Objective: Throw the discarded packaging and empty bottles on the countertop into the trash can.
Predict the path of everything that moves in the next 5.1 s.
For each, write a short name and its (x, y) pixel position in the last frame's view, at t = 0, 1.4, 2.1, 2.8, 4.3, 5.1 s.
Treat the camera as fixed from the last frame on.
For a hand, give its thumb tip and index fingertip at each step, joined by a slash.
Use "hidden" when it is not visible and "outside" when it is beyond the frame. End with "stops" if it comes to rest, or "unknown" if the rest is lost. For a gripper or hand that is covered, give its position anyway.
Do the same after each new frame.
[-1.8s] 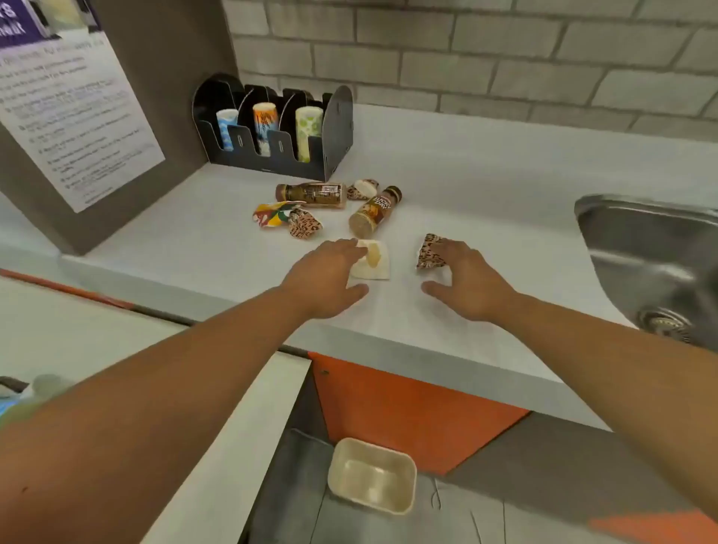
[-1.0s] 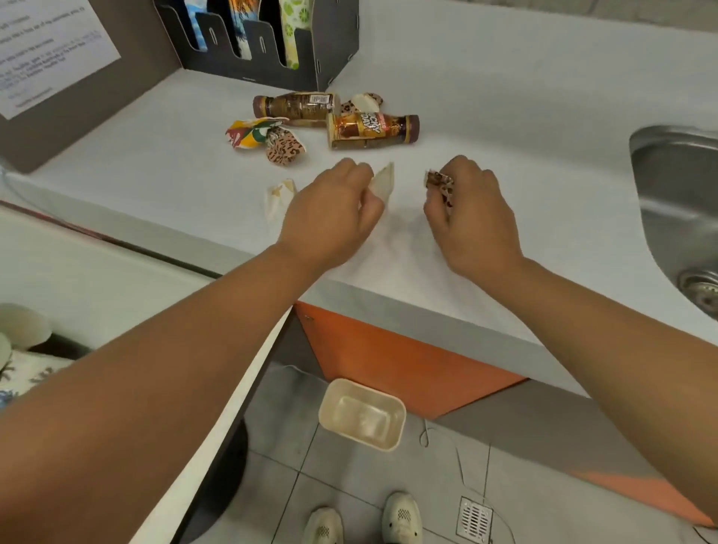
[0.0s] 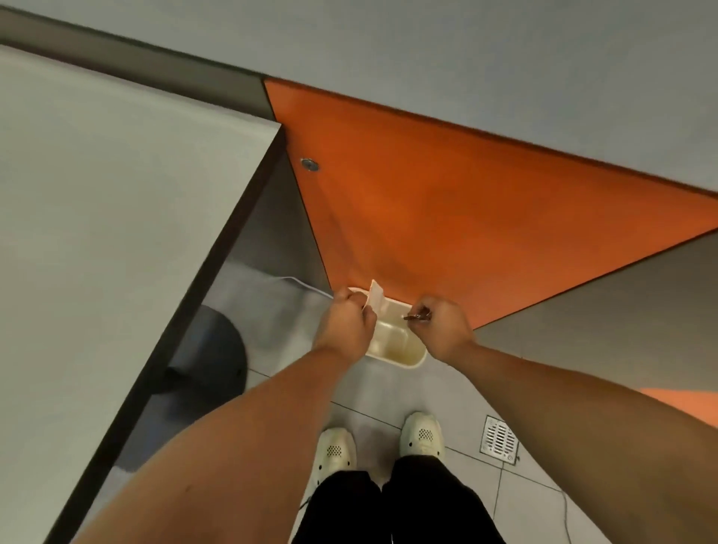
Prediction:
crushed leopard-print paper cup: (420, 316) (396, 323) stops
crumpled stained napkin: outside outside outside outside (359, 332) (359, 332)
orange-label coffee bottle: outside outside outside outside (384, 339) (384, 339)
left hand: (365, 304)/(364, 309) outside outside unknown
right hand: (411, 319)/(410, 315) outside outside unknown

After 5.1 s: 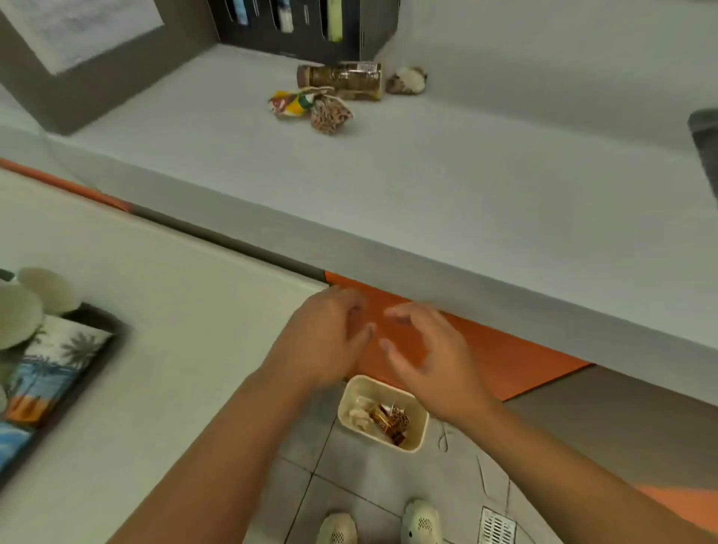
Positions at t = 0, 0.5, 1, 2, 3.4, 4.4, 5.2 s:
brown bottle with barcode: (341, 80) (341, 80) (341, 80) (341, 80) (341, 80) (341, 80) (358, 76)
crushed multicolored packaging: (294, 102) (294, 102) (315, 105) (352, 224) (375, 418) stops
crushed leopard-print paper cup: (330, 114) (330, 114) (335, 121) (395, 288) (397, 422) (400, 428) (400, 428)
left hand: (374, 323)/(372, 304) (319, 124)/(308, 90) (317, 121)/(308, 83) (343, 235)/(340, 221) (376, 407)/(374, 394) (343, 209)/(330, 161) (373, 105)/(366, 47)
right hand: (385, 338)/(382, 313) (350, 151)/(355, 119) (319, 131)/(329, 100) (386, 307)/(382, 286) (394, 427)/(391, 410) (395, 268)/(392, 228) (404, 101)/(413, 56)

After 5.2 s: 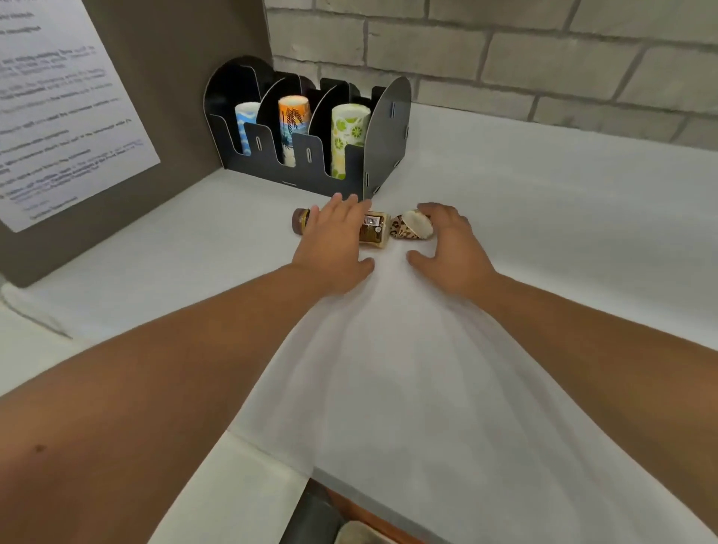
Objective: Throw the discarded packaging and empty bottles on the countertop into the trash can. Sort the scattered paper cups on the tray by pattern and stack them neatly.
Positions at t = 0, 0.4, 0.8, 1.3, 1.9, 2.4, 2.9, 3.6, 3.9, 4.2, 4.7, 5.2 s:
brown bottle with barcode: (357, 227) (359, 238) (372, 275) (419, 487) outside (379, 527) outside outside outside outside outside hidden
crushed leopard-print cup with white base: (412, 225) (407, 234) (420, 300) outside outside outside outside hidden hidden hidden hidden hidden
left hand: (374, 256)/(368, 196) (375, 250)/(372, 213) (393, 302)/(373, 255) outside outside outside outside outside outside outside outside outside
right hand: (410, 252)/(419, 204) (399, 240)/(404, 213) (398, 303)/(413, 275) outside outside outside outside outside outside outside outside outside

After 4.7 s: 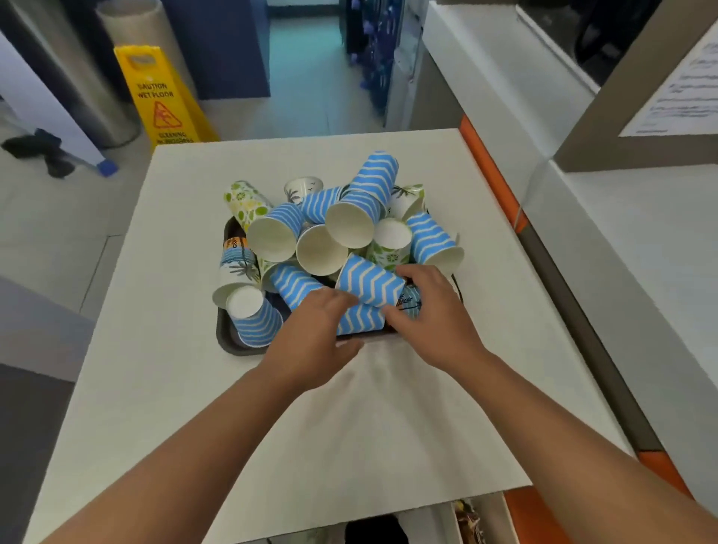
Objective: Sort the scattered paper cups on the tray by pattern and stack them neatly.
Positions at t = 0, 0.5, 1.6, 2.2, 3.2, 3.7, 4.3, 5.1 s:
blue zigzag paper cup: (370, 280) (374, 282) (402, 284) (391, 273) (342, 263) (262, 260) (235, 296) (259, 311)
blue zigzag paper cup: (359, 319) (361, 318) (364, 312) (352, 311) (217, 265) (238, 314) (252, 331) hidden
left hand: (361, 344)/(356, 300) (350, 353)/(353, 309) (354, 324)/(359, 290) (336, 339)/(341, 287) (245, 284)/(197, 247) (254, 332)/(226, 291) (246, 336)/(236, 324) (264, 196)/(246, 205)
right hand: (387, 305)/(397, 269) (387, 310)/(394, 273) (416, 315)/(427, 278) (408, 303)/(417, 266) (360, 269)/(367, 239) (266, 257)/(285, 219) (208, 295)/(224, 255) (278, 288)/(293, 269)

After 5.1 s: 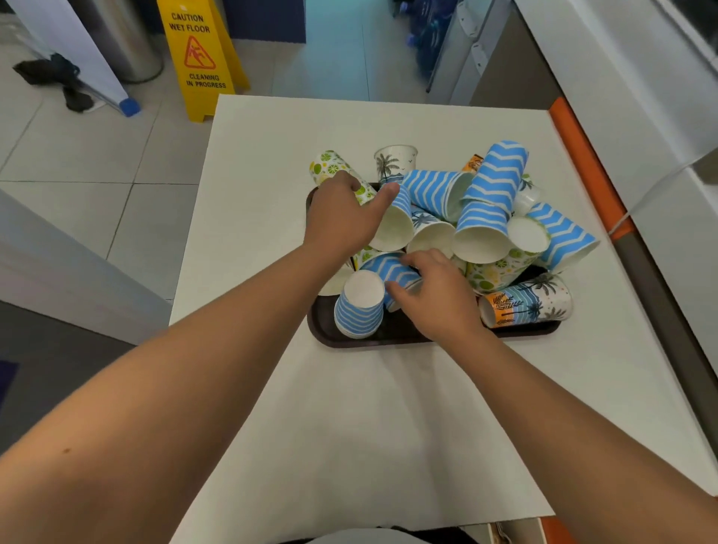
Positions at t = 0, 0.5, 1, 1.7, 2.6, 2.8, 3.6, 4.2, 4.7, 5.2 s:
blue zigzag paper cup: (390, 273) (406, 291) (415, 293) (421, 200) (374, 298) (373, 304) stops
blue zigzag paper cup: (392, 219) (390, 218) (377, 204) (364, 296) hidden hidden hidden hidden hidden hidden
blue zigzag paper cup: (436, 193) (436, 193) (436, 193) (436, 193) (436, 193) (436, 193) (436, 193) (443, 205) (413, 195) (357, 250)
blue zigzag paper cup: (498, 174) (498, 174) (498, 174) (498, 174) (498, 174) (498, 174) (494, 185) (496, 189) (487, 178) (457, 194)
left hand: (395, 180)/(358, 186) (409, 208)/(372, 209) (384, 221)/(365, 198) (374, 318)/(350, 276) (335, 311)/(339, 279) (343, 264)/(347, 239) (460, 141)/(399, 154) (459, 171)/(402, 170) (421, 162)/(377, 180) (363, 271)/(309, 227)
right hand: (388, 282)/(400, 262) (411, 316)/(427, 284) (416, 326)/(432, 284) (399, 235)/(440, 201) (368, 336)/(395, 277) (406, 312)/(425, 266) (490, 162)/(527, 141) (488, 177)/(518, 148) (477, 164)/(512, 126) (451, 185)/(493, 146)

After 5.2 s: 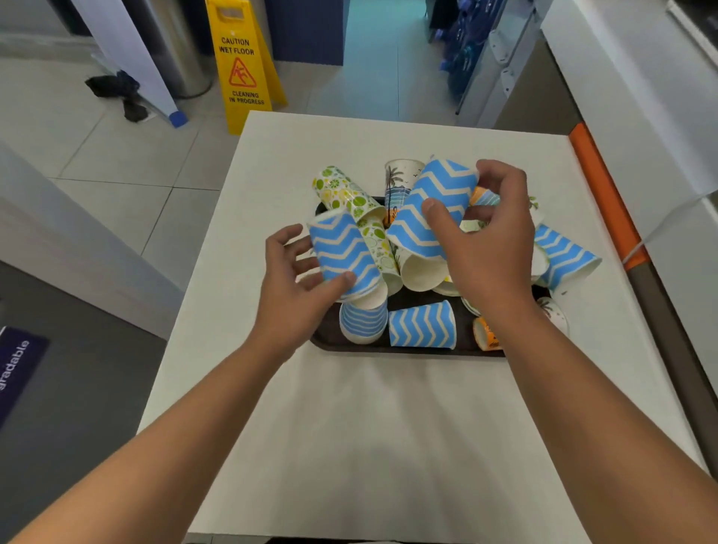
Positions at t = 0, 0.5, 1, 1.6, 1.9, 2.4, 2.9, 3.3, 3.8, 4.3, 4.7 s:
blue zigzag paper cup: (344, 256) (363, 316) hidden hidden hidden hidden hidden hidden hidden hidden hidden
blue zigzag paper cup: (432, 207) (382, 249) (369, 300) (370, 311) (370, 311) (370, 311) hidden hidden hidden hidden hidden
blue zigzag paper cup: (423, 325) (423, 325) (423, 325) (420, 324) (441, 307) (397, 230) (378, 297) (389, 300) stops
blue zigzag paper cup: (565, 257) (565, 257) (565, 257) (565, 257) (565, 257) (565, 257) (565, 257) (553, 255) (543, 262) (575, 217) (422, 234)
left hand: (350, 276)/(304, 232) (365, 328)/(356, 283) (362, 337)/(351, 273) (375, 321)/(361, 270) (383, 322)/(360, 260) (413, 242)/(377, 187) (390, 307)/(371, 263) (429, 273)/(401, 225) (550, 284)/(512, 221) (543, 247)/(508, 208) (464, 214)/(416, 183)
right hand: (431, 199)/(476, 165) (378, 255)/(418, 204) (367, 313)/(384, 261) (427, 335)/(421, 290) (438, 328)/(449, 283) (389, 270)/(418, 217) (544, 232)/(563, 211) (568, 237)/(577, 219) (553, 270)/(571, 242) (601, 233)/(627, 201) (437, 268)/(458, 218)

